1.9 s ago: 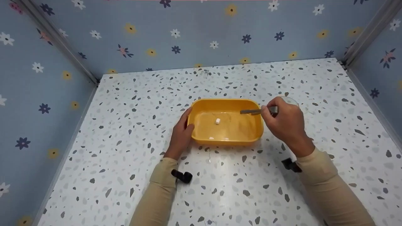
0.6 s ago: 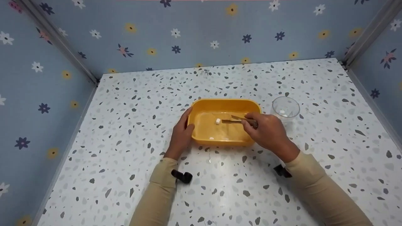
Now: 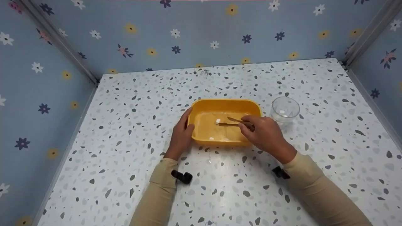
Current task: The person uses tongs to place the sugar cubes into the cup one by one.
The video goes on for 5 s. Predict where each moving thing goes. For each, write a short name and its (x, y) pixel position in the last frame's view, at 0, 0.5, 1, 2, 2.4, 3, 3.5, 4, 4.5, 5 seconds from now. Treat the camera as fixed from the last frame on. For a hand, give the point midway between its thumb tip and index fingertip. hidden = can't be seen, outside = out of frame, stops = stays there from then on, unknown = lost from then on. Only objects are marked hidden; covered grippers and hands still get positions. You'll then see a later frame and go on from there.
white sugar cube: (218, 121) (218, 121) (218, 121) (218, 121) (218, 120) (220, 120) (221, 123) (222, 121) (224, 118) (228, 112)
right hand: (236, 121) (231, 124) (230, 124) (234, 127) (233, 127) (234, 126) (235, 127) (236, 124) (240, 122) (246, 117)

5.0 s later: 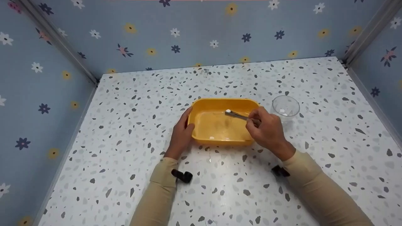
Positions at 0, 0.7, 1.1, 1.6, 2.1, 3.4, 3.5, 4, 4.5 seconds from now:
metal tongs: (242, 117) (246, 111) (251, 109) (258, 105) (267, 101) (292, 97) (293, 98) (297, 100) (297, 105)
white sugar cube: (228, 111) (233, 104) (237, 100) (244, 96) (253, 92) hidden hidden hidden hidden
right hand: (246, 116) (251, 111) (256, 109) (263, 106) (272, 100) (301, 94) (301, 94) (303, 96) (301, 99)

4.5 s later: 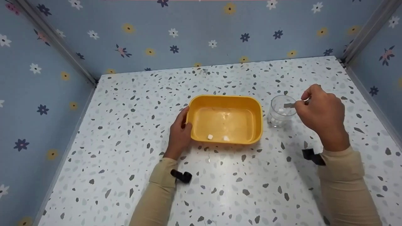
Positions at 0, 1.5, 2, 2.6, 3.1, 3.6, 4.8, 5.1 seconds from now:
metal tongs: (295, 105) (281, 98) (271, 103) (257, 111) (250, 119) (244, 126) (236, 137) (236, 137)
right hand: (300, 98) (290, 97) (277, 101) (263, 108) (254, 115) (246, 122) (236, 132) (237, 131)

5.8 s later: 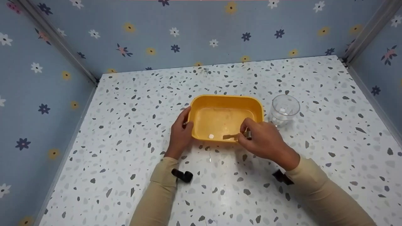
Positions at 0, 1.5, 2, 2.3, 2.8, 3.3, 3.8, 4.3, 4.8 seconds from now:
metal tongs: (236, 136) (241, 132) (242, 130) (245, 127) (252, 121) (261, 115) (268, 112) (271, 110) (278, 106)
white sugar cube: (226, 138) (232, 134) (233, 132) (235, 129) (242, 122) (248, 117) (254, 113) (258, 111) (265, 107)
right hand: (237, 132) (240, 126) (243, 124) (246, 122) (254, 116) (263, 109) (270, 106) (274, 103) (282, 100)

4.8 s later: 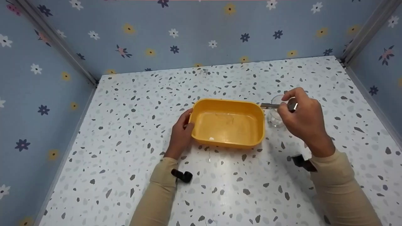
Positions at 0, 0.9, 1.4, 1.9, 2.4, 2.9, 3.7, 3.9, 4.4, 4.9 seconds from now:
metal tongs: (277, 106) (283, 105) (288, 102) (289, 103) (289, 105) (288, 104) (289, 100) (288, 100) (283, 101) (274, 105)
white sugar cube: (264, 107) (271, 107) (277, 104) (280, 106) (282, 108) hidden hidden hidden hidden hidden
right hand: (280, 100) (287, 98) (293, 95) (293, 96) (292, 96) (291, 96) (294, 95) (294, 96) (289, 97) (279, 101)

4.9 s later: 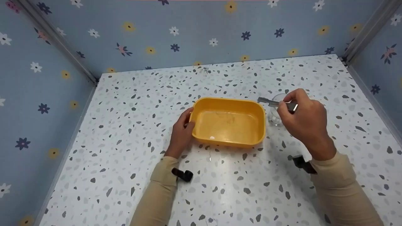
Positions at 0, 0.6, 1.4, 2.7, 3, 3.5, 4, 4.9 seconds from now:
metal tongs: (276, 104) (266, 108) (249, 119) (231, 134) (230, 134) (228, 137) (226, 138) (225, 142)
right hand: (280, 100) (269, 104) (252, 116) (232, 131) (231, 132) (229, 134) (225, 136) (223, 139)

